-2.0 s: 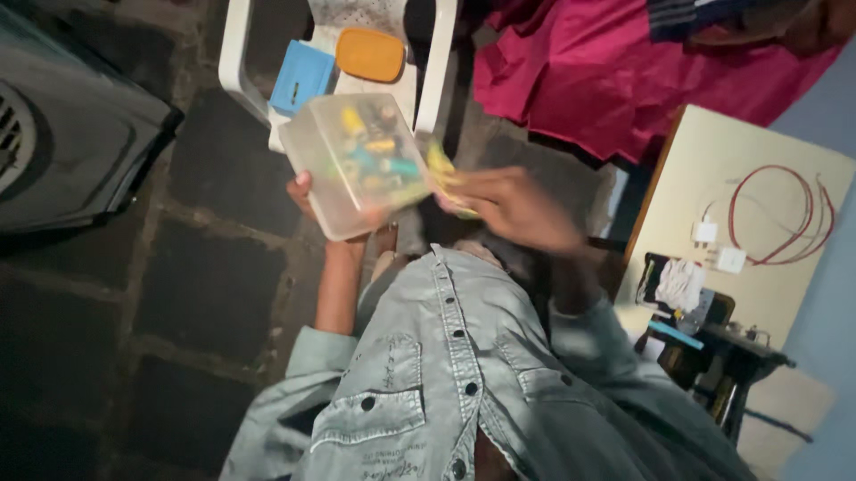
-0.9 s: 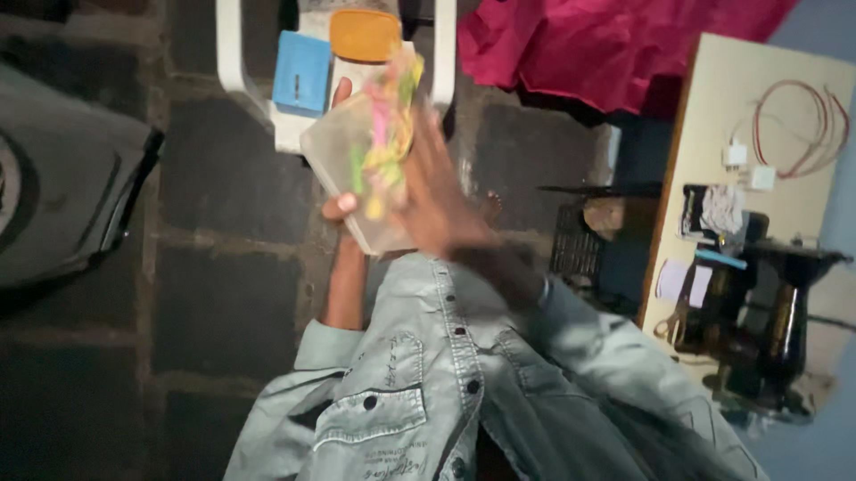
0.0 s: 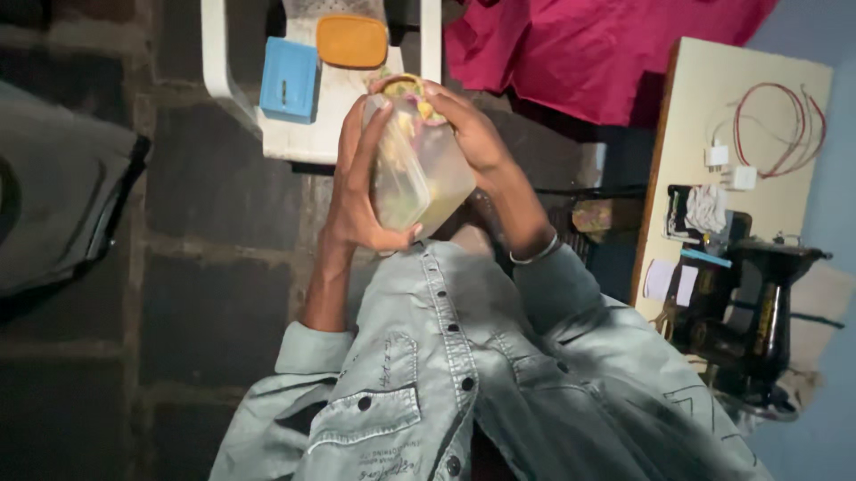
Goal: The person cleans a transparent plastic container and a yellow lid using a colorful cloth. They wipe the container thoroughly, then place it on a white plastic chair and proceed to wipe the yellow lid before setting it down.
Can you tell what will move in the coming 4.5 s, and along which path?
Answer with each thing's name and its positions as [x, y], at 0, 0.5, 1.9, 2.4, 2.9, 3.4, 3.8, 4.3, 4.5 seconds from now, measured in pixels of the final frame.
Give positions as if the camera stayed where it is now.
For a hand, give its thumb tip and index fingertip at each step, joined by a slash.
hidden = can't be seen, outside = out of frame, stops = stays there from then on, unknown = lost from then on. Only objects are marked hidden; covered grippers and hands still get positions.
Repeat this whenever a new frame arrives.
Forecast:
transparent plastic container with thread spools: [417, 167] [306, 164] [480, 65] [670, 128] [717, 146] [721, 137] [724, 130] stops
colorful floral cloth: [408, 96] [477, 149] [582, 173] [580, 317] [613, 323] [681, 224] [590, 111] [394, 123] [364, 107]
left hand: [417, 228]/[381, 106] [256, 205]/[265, 86] [483, 79]/[420, 22] [660, 138]/[683, 59] [690, 168]/[728, 130] [802, 145]/[797, 129] [574, 121]/[574, 123] [406, 129]/[408, 130] [396, 134]/[394, 136]
right hand: [432, 95]/[404, 87] [494, 163]/[480, 126] [582, 211]/[576, 206] [581, 306]/[578, 316] [619, 316]/[615, 317] [687, 225]/[683, 218] [594, 138]/[611, 95] [446, 135]/[439, 131] [407, 108]/[404, 119]

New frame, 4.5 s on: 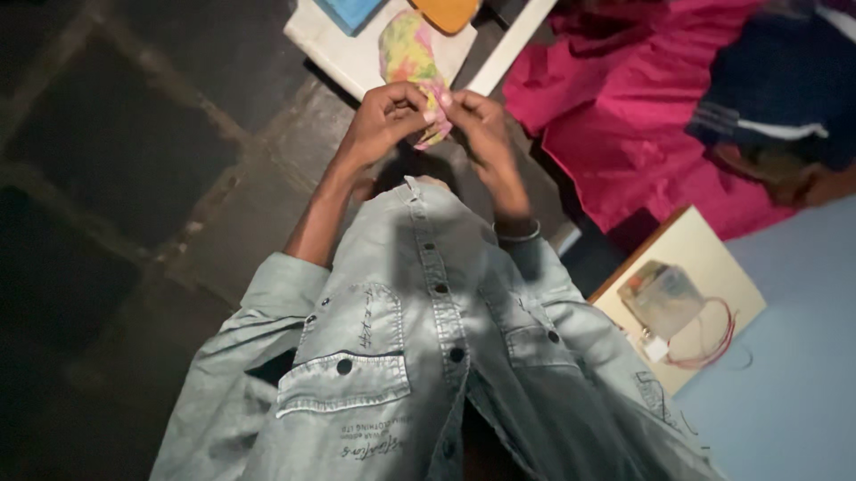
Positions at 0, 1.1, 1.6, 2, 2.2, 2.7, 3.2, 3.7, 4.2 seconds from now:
colorful floral cloth: [412, 69] outside outside outside outside [412, 27] [503, 50] [510, 34] [524, 32]
left hand: [423, 117]/[420, 116] outside outside outside outside outside [394, 69]/[391, 69] [442, 50]/[433, 52] [434, 19]/[404, 9]
right hand: [449, 99]/[439, 106] outside unknown

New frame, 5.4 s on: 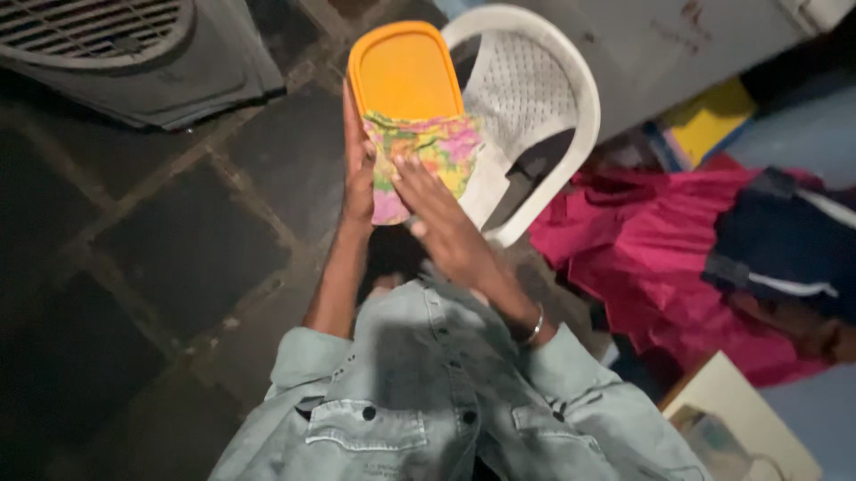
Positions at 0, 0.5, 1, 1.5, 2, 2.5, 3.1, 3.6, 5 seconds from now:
colorful floral cloth: [421, 158] [461, 137] [511, 176] [497, 198] [481, 187] [467, 139] [436, 121] [459, 119] [475, 118]
orange-yellow lidded box: [404, 88] [480, 133] [482, 137] [476, 138] [493, 149] [525, 180] [482, 181] [489, 198] [480, 172]
left hand: [371, 148]/[350, 81] [430, 164]/[389, 116] [439, 183]/[410, 142] [439, 183]/[404, 150] [450, 198]/[430, 159] [471, 204]/[442, 167] [474, 204]/[419, 147] [474, 213]/[421, 141] [441, 206]/[363, 146]
right hand: [406, 225]/[395, 176] [440, 181]/[440, 148] [480, 215]/[485, 208] [483, 221]/[487, 213] [479, 213]/[483, 204] [486, 107]/[499, 118] [476, 168]/[465, 146] [479, 151]/[478, 132] [476, 92]/[478, 66]

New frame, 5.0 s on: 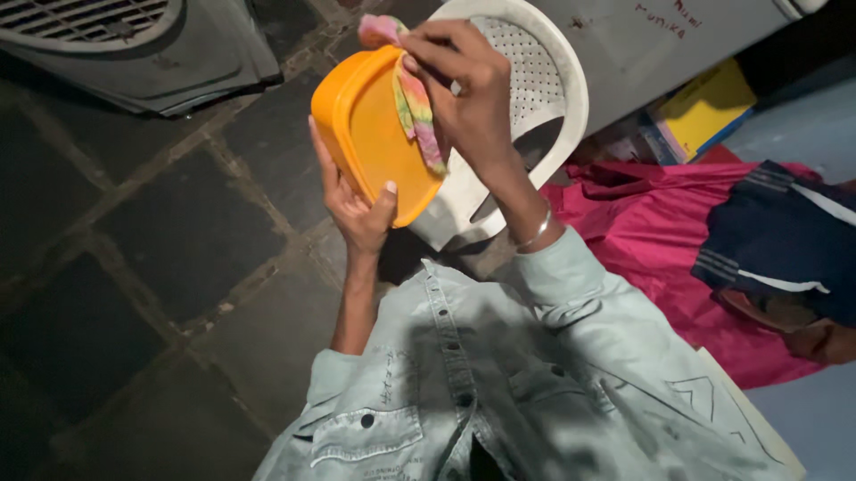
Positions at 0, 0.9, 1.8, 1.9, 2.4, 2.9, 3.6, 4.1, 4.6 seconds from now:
colorful floral cloth: [412, 94] [459, 167] [431, 211] [460, 153] [491, 128] [423, 155] [465, 148] [471, 135] [499, 149]
orange-yellow lidded box: [377, 136] [342, 124] [282, 104] [303, 109] [414, 169] [426, 171] [407, 165] [405, 162] [380, 154]
left hand: [388, 183]/[312, 123] [349, 180]/[308, 145] [306, 165]/[303, 130] [320, 169]/[313, 136] [378, 194]/[363, 149] [407, 199]/[383, 165] [385, 196]/[357, 174] [380, 189]/[358, 170] [347, 187]/[337, 169]
right hand: [412, 67]/[411, 41] [479, 156]/[480, 146] [459, 183]/[458, 174] [478, 156]/[475, 140] [492, 155]/[496, 124] [422, 195]/[414, 171] [471, 132]/[477, 119] [471, 131]/[478, 123] [504, 146]/[496, 126]

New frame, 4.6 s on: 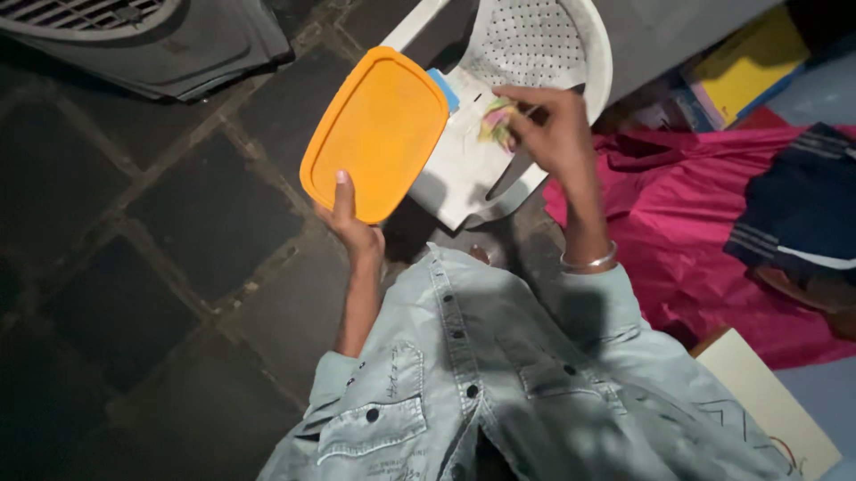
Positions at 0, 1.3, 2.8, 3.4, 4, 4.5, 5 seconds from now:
colorful floral cloth: [499, 123] [414, 139] [463, 101] [404, 83] [375, 142] [376, 100] [453, 96]
orange-yellow lidded box: [374, 136] [362, 131] [391, 118] [355, 131] [373, 134] [388, 133] [396, 140]
left hand: [342, 173]/[333, 155] [325, 177]/[311, 155] [381, 192]/[353, 128] [346, 156]/[323, 132] [351, 182]/[347, 133] [353, 166]/[353, 131] [343, 163]/[371, 130]
right hand: [504, 120]/[495, 98] [419, 152]/[413, 139] [449, 105]/[450, 83] [426, 152]/[392, 127] [377, 171]/[372, 95] [383, 195]/[359, 140] [462, 129]/[478, 102]

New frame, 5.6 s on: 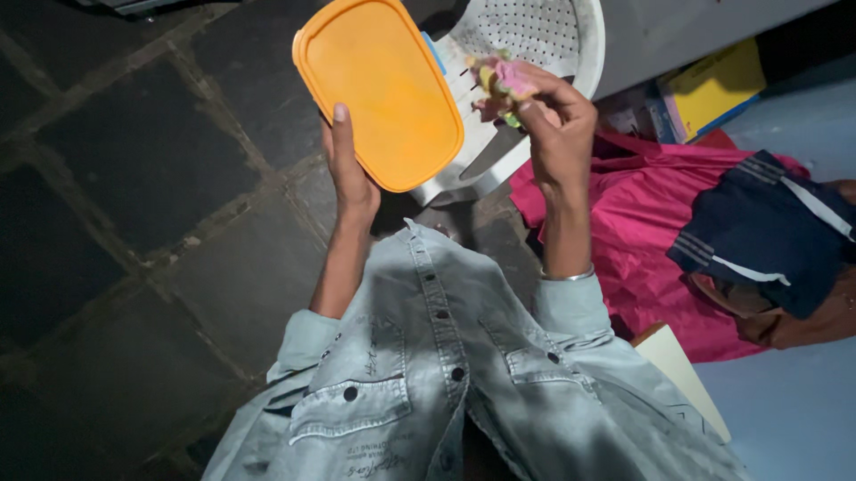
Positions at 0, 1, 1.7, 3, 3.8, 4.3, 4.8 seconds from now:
colorful floral cloth: [500, 88] [477, 139] [420, 58] [400, 20] [451, 129] [469, 168] hidden
orange-yellow lidded box: [379, 91] [333, 86] [396, 130] [400, 127] [449, 135] [447, 99] [439, 121]
left hand: [338, 111]/[341, 80] [300, 120]/[319, 91] [376, 112]/[384, 98] [377, 111]/[393, 97] [434, 124]/[420, 94] [395, 104]/[375, 84] [380, 106]/[380, 87]
right hand: [519, 98]/[524, 74] [504, 139]/[499, 114] [415, 108]/[416, 35] [444, 114]/[417, 11] [486, 106]/[477, 50] [501, 130]/[519, 99] [592, 88]/[530, 33]

